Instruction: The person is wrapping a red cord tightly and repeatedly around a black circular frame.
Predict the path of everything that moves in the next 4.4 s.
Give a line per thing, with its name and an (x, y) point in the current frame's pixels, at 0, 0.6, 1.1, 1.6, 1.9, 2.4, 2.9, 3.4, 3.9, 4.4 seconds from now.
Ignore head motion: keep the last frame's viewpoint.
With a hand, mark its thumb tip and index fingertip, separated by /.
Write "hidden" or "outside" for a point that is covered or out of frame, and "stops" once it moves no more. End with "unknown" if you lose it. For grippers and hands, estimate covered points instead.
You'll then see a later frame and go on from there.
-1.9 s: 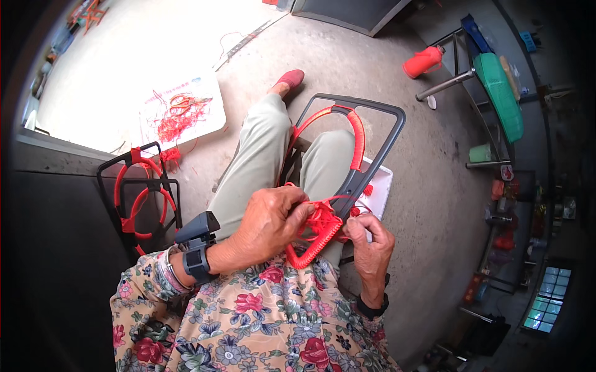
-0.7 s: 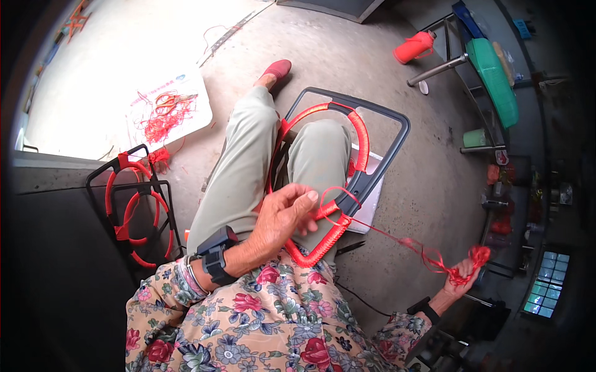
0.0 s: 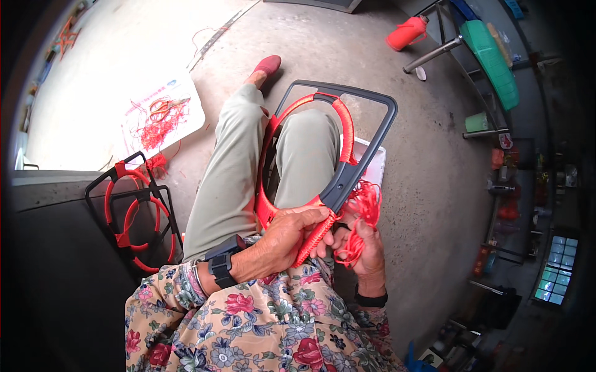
black square frame with inner ring, partly wrapped in red: (315, 162) (312, 162) (312, 163) (307, 162) (301, 158) (284, 148) (316, 164) (326, 166) (372, 148) (225, 191)
bundle of red cord: (363, 212) (369, 214) (370, 244) (365, 239) (369, 232) (356, 222) (414, 195) (390, 185) (476, 202) (321, 155)
left hand: (324, 209)/(333, 220) (318, 211)/(327, 223) (320, 210)/(325, 226) (314, 215)/(324, 224) (302, 232)/(309, 219) (282, 212)/(292, 204) (336, 232)/(337, 233) (318, 202)/(323, 185) (383, 253)/(391, 242) (288, 231)/(295, 224)
right hand: (363, 218)/(344, 209) (373, 227)/(362, 231) (369, 262)/(361, 263) (362, 251)/(359, 262) (361, 255)/(351, 256) (344, 247)/(337, 247) (402, 204)/(398, 204) (373, 186)/(369, 199) (460, 213)/(448, 210) (313, 172)/(310, 175)

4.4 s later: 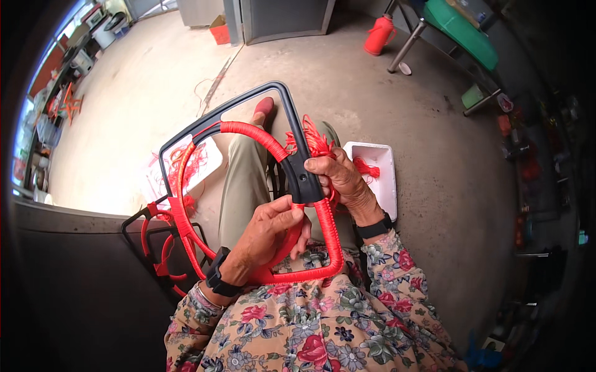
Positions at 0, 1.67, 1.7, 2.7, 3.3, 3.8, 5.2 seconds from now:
black square frame with inner ring, partly wrapped in red: (244, 191) (153, 212) (148, 216) (129, 243) (141, 247) (137, 242) (188, 171)
bundle of red cord: (314, 147) (326, 170) (320, 172) (288, 185) (282, 187) (264, 198) (293, 190)
left hand: (301, 213)/(308, 211) (118, 193)/(161, 190) (113, 198)/(153, 194) (87, 272)/(94, 257) (90, 262)/(98, 248) (85, 252)/(98, 229) (209, 104)/(225, 126)
right hand: (311, 161)/(310, 166) (323, 188)/(313, 184) (319, 190)/(310, 187) (287, 201)/(282, 198) (281, 204)/(276, 199) (272, 219)/(273, 215) (281, 202)/(281, 202)

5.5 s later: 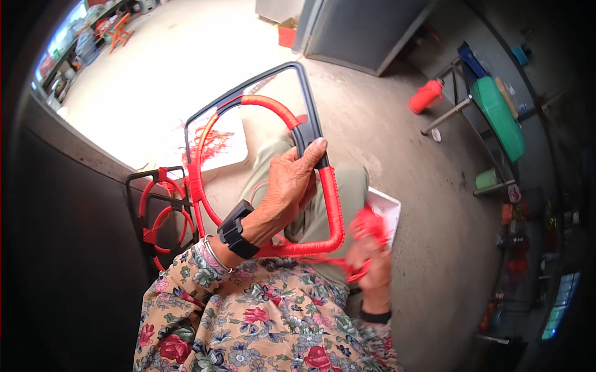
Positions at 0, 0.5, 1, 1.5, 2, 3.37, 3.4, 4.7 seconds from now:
black square frame with inner ring, partly wrapped in red: (256, 169) (280, 180) (291, 210) (290, 209) (286, 209) (289, 216) (290, 215) (280, 209)
bundle of red cord: (367, 232) (368, 229) (455, 256) (409, 274) (427, 221) (364, 255) (368, 257) (358, 259)
left hand: (322, 139)/(316, 167) (361, 191)/(348, 210) (350, 223)/(340, 244) (333, 237)/(330, 254) (321, 227)/(322, 230) (326, 238)/(325, 254) (327, 239)/(324, 254) (319, 229)/(320, 237)
right hand: (366, 241)/(361, 240) (358, 248)/(351, 223) (440, 268)/(442, 267) (406, 273)/(407, 273) (414, 223)/(420, 218) (370, 255)/(369, 249) (377, 259)/(376, 253) (353, 254)/(348, 256)

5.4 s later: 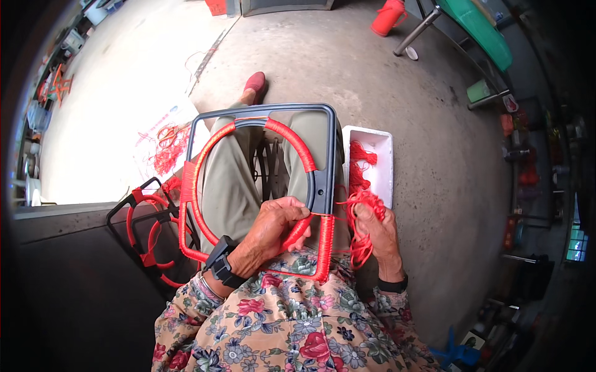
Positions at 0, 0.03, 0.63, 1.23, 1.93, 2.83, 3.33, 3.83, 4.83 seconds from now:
black square frame with inner ring, partly wrapped in red: (255, 191) (255, 190) (258, 190) (256, 183) (259, 186) (257, 191) (259, 191) (237, 179) (250, 176)
bundle of red cord: (364, 218) (365, 214) (346, 227) (354, 243) (354, 247) (299, 188) (348, 155) (448, 170) (386, 151)
left hand: (304, 209)/(304, 213) (304, 209)/(304, 214) (304, 215)/(306, 222) (299, 218)/(300, 222) (307, 219)/(305, 221) (313, 210)/(315, 214) (311, 209)/(312, 215) (291, 233)/(290, 230) (298, 227)/(298, 224)
right hand: (359, 208)/(356, 216) (361, 203)/(359, 213) (335, 224)/(337, 227) (349, 244)/(351, 247) (347, 249)/(352, 254) (320, 208)/(310, 172) (380, 167)/(376, 157) (462, 175)/(454, 164) (406, 160)/(400, 153)

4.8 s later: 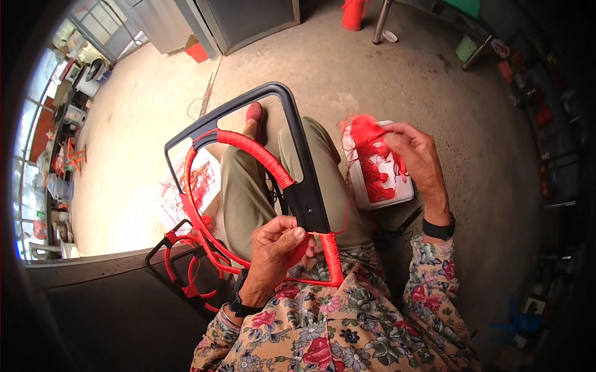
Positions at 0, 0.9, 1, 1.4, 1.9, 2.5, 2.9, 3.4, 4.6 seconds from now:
black square frame with inner ring, partly wrapped in red: (247, 195) (270, 201) (267, 203) (261, 208) (259, 203) (263, 209) (264, 207) (261, 208) (266, 204)
bundle of red cord: (369, 138) (367, 154) (359, 165) (337, 183) (405, 153) (378, 202) (303, 185) (374, 203) (288, 199)
left hand: (299, 229)/(300, 228) (315, 211)/(319, 217) (315, 210)/(318, 218) (306, 211)/(310, 219) (301, 212)/(302, 217) (309, 212)/(308, 207) (317, 219)/(317, 202) (305, 207)/(308, 203) (309, 208)/(313, 206)
right hand: (390, 139)/(384, 135) (367, 153)/(365, 153) (350, 159)/(348, 159) (342, 185)/(329, 177) (420, 143)/(395, 145) (379, 215)/(380, 221) (309, 207)/(316, 210) (379, 227)/(382, 224) (315, 212)/(305, 193)

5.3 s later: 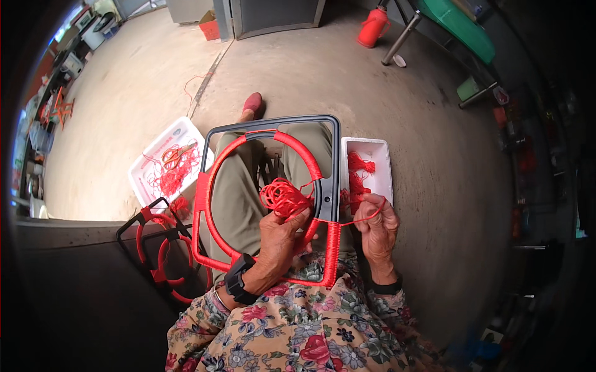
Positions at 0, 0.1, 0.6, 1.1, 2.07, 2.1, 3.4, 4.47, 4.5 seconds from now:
bundle of red cord: (284, 198) (286, 199) (345, 172) (413, 246) (371, 230) (373, 228) (267, 199) (309, 179) (309, 178)
left hand: (305, 211)/(306, 205) (308, 215)/(310, 208) (303, 211)/(296, 207) (301, 207)/(303, 200) (302, 217)/(303, 216) (303, 219)/(302, 217) (318, 225)/(320, 226) (317, 220)/(323, 210) (317, 219)/(323, 210)
right hand: (370, 212)/(364, 198) (326, 225)/(331, 190) (359, 175)/(348, 168) (405, 234)/(404, 238) (360, 236)/(369, 252) (361, 235)/(370, 251) (291, 198)/(276, 177) (336, 217)/(340, 204) (333, 215)/(337, 202)

